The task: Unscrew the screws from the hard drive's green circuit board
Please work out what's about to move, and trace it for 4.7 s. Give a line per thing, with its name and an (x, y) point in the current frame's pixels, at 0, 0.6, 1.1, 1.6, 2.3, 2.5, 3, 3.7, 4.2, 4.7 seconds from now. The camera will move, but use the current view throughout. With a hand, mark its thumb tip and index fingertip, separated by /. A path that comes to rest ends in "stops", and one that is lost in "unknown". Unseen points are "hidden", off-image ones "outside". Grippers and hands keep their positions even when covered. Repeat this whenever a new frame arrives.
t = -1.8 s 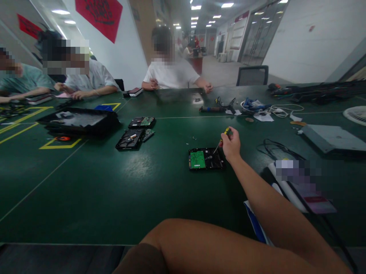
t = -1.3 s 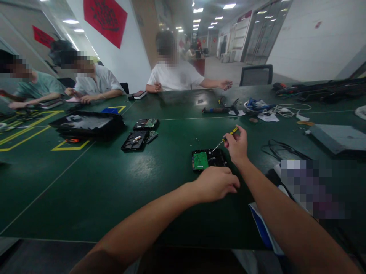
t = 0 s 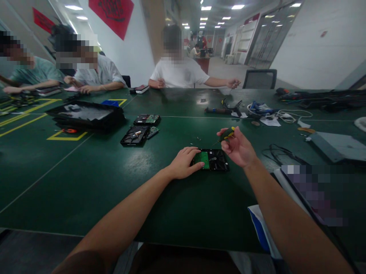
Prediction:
green and yellow screwdriver: (226, 136) (223, 138) (221, 139) (221, 138) (221, 138) (220, 138) (217, 140) (215, 141) stops
left hand: (203, 164)/(203, 151) (204, 164)/(202, 151) (203, 163)/(202, 152) (203, 164)/(202, 152) (203, 164)/(202, 152) (203, 164)/(202, 152) (202, 164)/(201, 152) (203, 164)/(202, 152) (203, 164)/(202, 152) (199, 156)/(198, 152)
right hand: (236, 126)/(222, 130) (232, 127)/(220, 130) (229, 129)/(218, 132) (234, 127)/(220, 132) (232, 128)/(220, 133) (232, 128)/(219, 133) (224, 131)/(214, 134) (220, 134)/(212, 134) stops

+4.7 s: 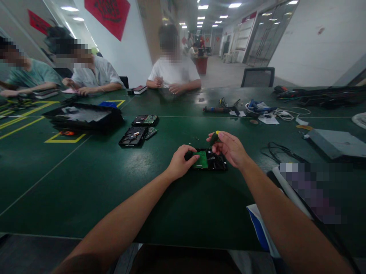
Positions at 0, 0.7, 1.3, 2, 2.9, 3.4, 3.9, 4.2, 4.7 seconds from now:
left hand: (198, 156)/(197, 152) (201, 166)/(203, 154) (202, 168)/(205, 157) (201, 168)/(205, 160) stops
right hand: (218, 133)/(211, 135) (219, 134)/(211, 136) (218, 135)/(211, 136) (219, 135)/(211, 135) (225, 129)/(217, 132) (222, 131)/(214, 134) (222, 131)/(215, 133) (225, 129)/(212, 133) (220, 132)/(215, 137)

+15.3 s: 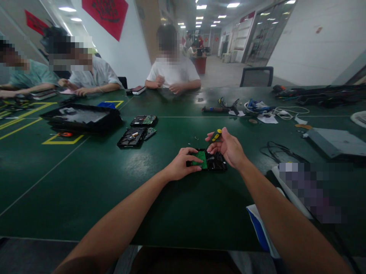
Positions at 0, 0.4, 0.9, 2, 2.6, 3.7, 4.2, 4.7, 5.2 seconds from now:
green and yellow screwdriver: (215, 138) (212, 140) (213, 139) (214, 140) (213, 139) (217, 137) (231, 135) (234, 137) (223, 145)
right hand: (224, 127)/(210, 134) (217, 131)/(211, 136) (219, 130)/(209, 133) (219, 131)/(213, 136) (217, 132)/(212, 135) (226, 127)/(213, 133) (228, 128)/(230, 128) (225, 138)/(227, 140) (219, 145)/(221, 148)

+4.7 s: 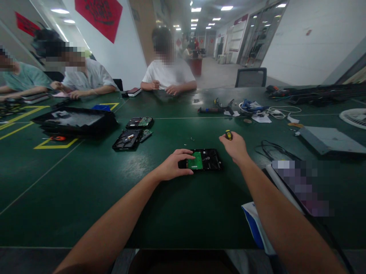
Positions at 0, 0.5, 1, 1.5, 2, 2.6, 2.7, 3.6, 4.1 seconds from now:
green and yellow screwdriver: (228, 137) (219, 145) (218, 146) (218, 146) (218, 146) (218, 146) (217, 145) (211, 146) (211, 146)
left hand: (192, 173)/(197, 158) (192, 172)/(196, 160) (189, 155)/(190, 146) (189, 137)/(193, 136) (191, 136)/(191, 137) (192, 135)/(191, 136) (190, 133)/(190, 135) (202, 141)/(201, 139) (202, 140)/(202, 139)
right hand: (220, 138)/(222, 140) (214, 146)/(217, 148) (212, 146)/(216, 148) (212, 146)/(216, 148) (212, 146)/(216, 149) (212, 146)/(216, 149) (212, 146)/(216, 149) (203, 144)/(201, 143) (204, 143)/(203, 144)

